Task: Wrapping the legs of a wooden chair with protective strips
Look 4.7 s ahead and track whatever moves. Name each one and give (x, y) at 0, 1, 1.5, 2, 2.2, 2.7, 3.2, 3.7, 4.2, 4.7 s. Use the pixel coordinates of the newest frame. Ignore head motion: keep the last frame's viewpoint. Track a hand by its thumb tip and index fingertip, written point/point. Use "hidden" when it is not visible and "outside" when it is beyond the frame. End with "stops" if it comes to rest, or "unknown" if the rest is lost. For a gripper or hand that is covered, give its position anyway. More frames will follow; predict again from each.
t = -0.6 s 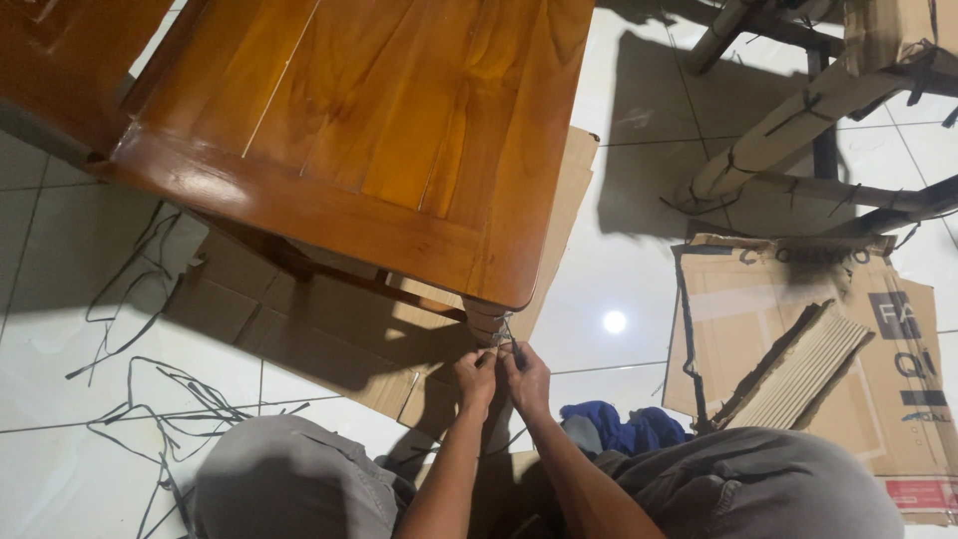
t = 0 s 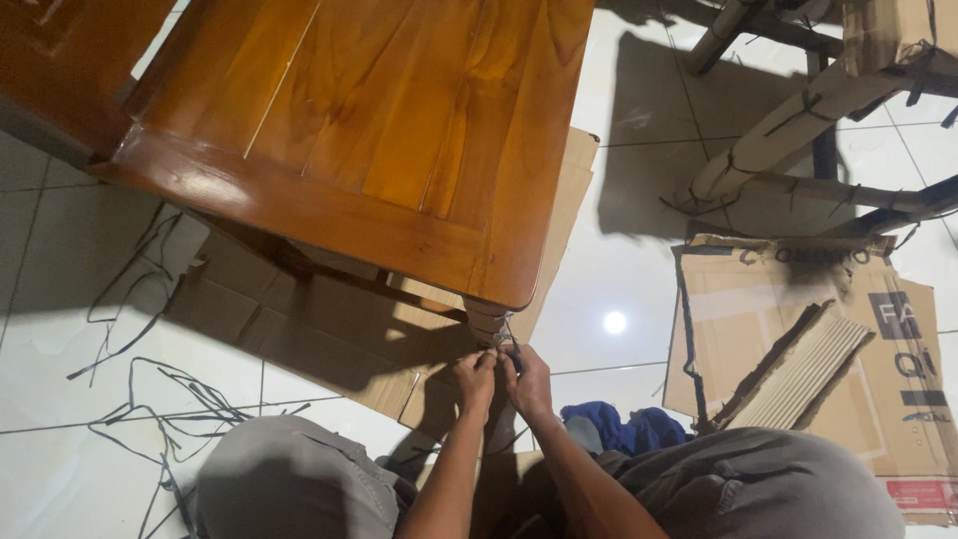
left hand: (494, 355)/(496, 358) (495, 357)/(499, 359) (496, 358)/(496, 353) (492, 356)/(494, 356) (490, 352)/(488, 358) (481, 352)/(479, 356) (483, 351)/(480, 350) (481, 353)/(478, 354) (479, 355)/(479, 355) (459, 340)/(457, 342)
right hand: (499, 357)/(498, 351) (499, 344)/(497, 361) (497, 348)/(497, 358) (496, 350)/(499, 355) (496, 350)/(501, 356) (514, 345)/(515, 351) (519, 338)/(523, 346) (527, 338)/(528, 348) (538, 336)/(536, 341) (557, 293)/(554, 292)

